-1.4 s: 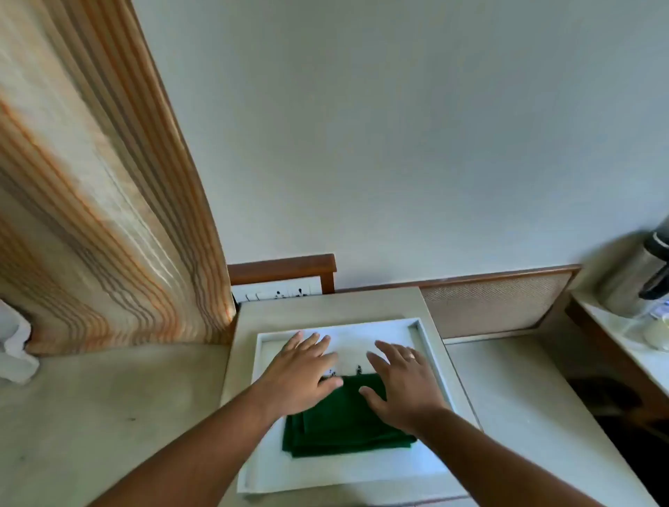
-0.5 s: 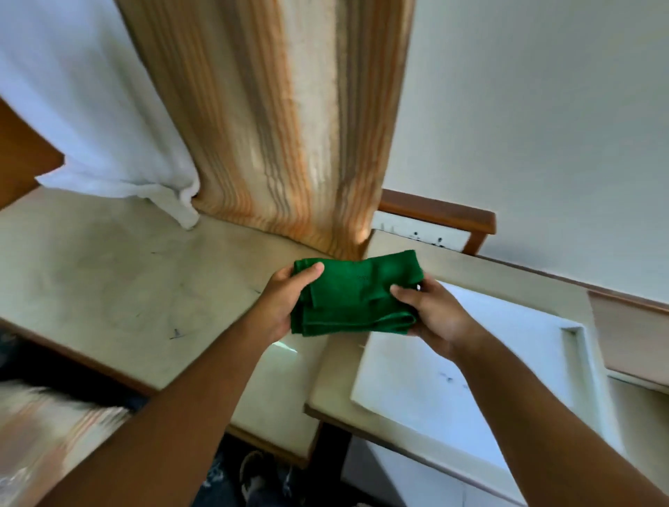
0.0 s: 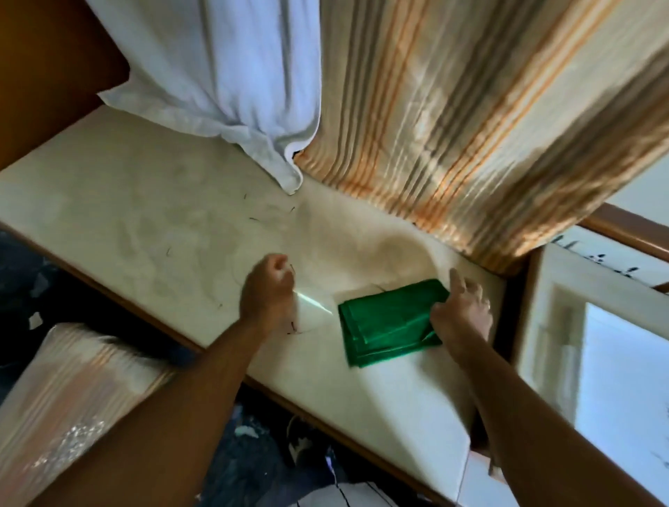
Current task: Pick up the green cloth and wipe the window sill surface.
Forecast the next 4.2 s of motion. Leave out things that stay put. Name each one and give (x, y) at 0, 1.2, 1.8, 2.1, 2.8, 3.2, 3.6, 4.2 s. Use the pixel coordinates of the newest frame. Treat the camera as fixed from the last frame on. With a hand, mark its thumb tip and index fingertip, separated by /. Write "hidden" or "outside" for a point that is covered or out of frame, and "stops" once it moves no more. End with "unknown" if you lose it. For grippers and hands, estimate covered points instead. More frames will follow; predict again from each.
folded green cloth: (394, 322) (376, 332) (309, 304) (261, 308) (211, 313) (280, 238) (266, 240) (236, 247)
left hand: (289, 272)/(284, 260) (242, 265)/(222, 246) (236, 266)/(213, 240) (165, 235)/(137, 213) (154, 225)/(131, 206) stops
right hand: (439, 308)/(450, 276) (371, 346)/(339, 317) (297, 308)/(277, 284) (235, 311)/(236, 273) (187, 323)/(182, 279) (262, 231)/(274, 205) (249, 234)/(248, 214) (224, 250)/(210, 228)

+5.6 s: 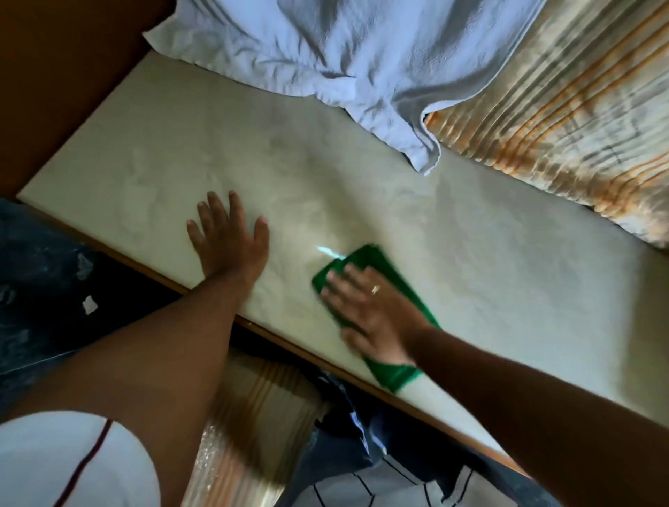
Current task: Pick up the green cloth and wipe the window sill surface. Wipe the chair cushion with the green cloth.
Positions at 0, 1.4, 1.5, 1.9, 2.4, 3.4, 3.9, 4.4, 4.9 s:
folded green cloth: (376, 317) (204, 480) (187, 469) (169, 425) (184, 500) (187, 430) outside (232, 381) (130, 450)
left hand: (260, 224)/(230, 199) outside/(167, 505) outside/(152, 496) (118, 449)/(98, 432) (115, 449)/(98, 428) (114, 450)/(95, 431) (113, 449)/(95, 430) (112, 451)/(86, 438) outside
right hand: (345, 326)/(328, 287) (229, 463)/(227, 450) (210, 451)/(210, 439) (172, 446)/(144, 433) outside (179, 433)/(155, 423) outside (220, 380)/(209, 357) (125, 470)/(100, 465)

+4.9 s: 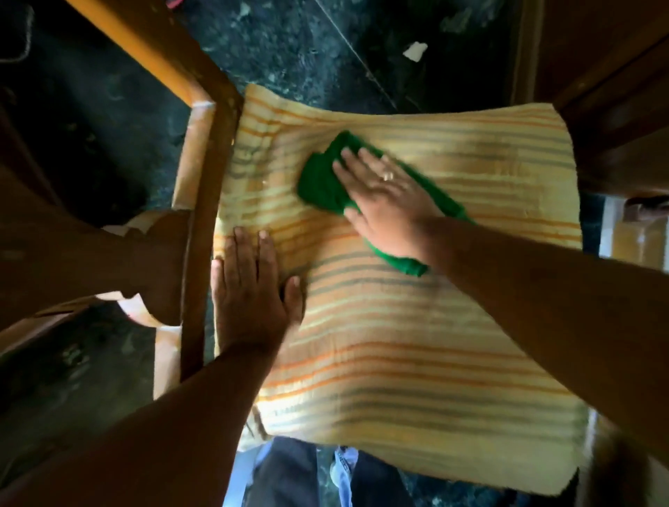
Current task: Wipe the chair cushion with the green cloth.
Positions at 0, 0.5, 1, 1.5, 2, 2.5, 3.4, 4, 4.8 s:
folded green cloth: (378, 203) (383, 192) (479, 278) (412, 319) (309, 192) (364, 182) (440, 161) (328, 368) (433, 274)
left hand: (291, 278)/(259, 239) (291, 282)/(260, 240) (298, 279)/(265, 234) (297, 277)/(266, 234) (299, 279)/(263, 237) (302, 279)/(265, 236) (301, 283)/(265, 237) (350, 149)/(357, 112) (353, 146)/(359, 107)
right hand: (352, 209)/(345, 166) (356, 186)/(365, 142) (443, 281)/(442, 233) (391, 323)/(372, 282) (273, 196)/(255, 155) (336, 193)/(307, 169) (412, 152)/(413, 119) (299, 398)/(273, 369) (421, 266)/(416, 228)

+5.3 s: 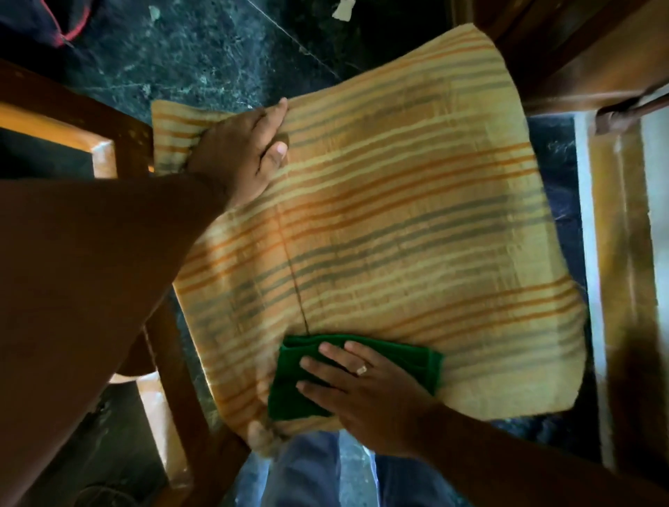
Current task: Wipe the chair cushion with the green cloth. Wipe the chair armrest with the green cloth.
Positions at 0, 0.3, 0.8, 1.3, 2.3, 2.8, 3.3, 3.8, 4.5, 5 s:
folded green cloth: (353, 381) (358, 379) (413, 397) hidden hidden hidden hidden hidden hidden hidden
left hand: (283, 144)/(281, 100) (337, 295)/(315, 248) (333, 374)/(316, 367) unknown
right hand: (344, 382)/(310, 352) (380, 403)/(380, 338) (460, 417)/(464, 393) unknown

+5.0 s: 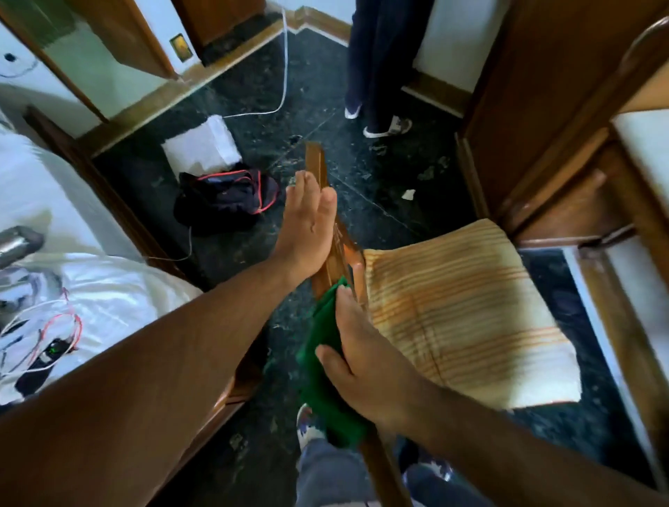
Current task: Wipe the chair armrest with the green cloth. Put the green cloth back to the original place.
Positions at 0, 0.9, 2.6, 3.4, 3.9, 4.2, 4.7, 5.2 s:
folded green cloth: (331, 366) (311, 219) (334, 210) (363, 281) outside outside hidden hidden
left hand: (332, 183)/(309, 176) (330, 205)/(328, 205) (339, 221)/(333, 216) (380, 252)/(400, 272) outside outside unknown
right hand: (315, 347)/(336, 286) (287, 311)/(369, 282) (289, 311)/(359, 291) (387, 302)/(445, 258) outside unknown

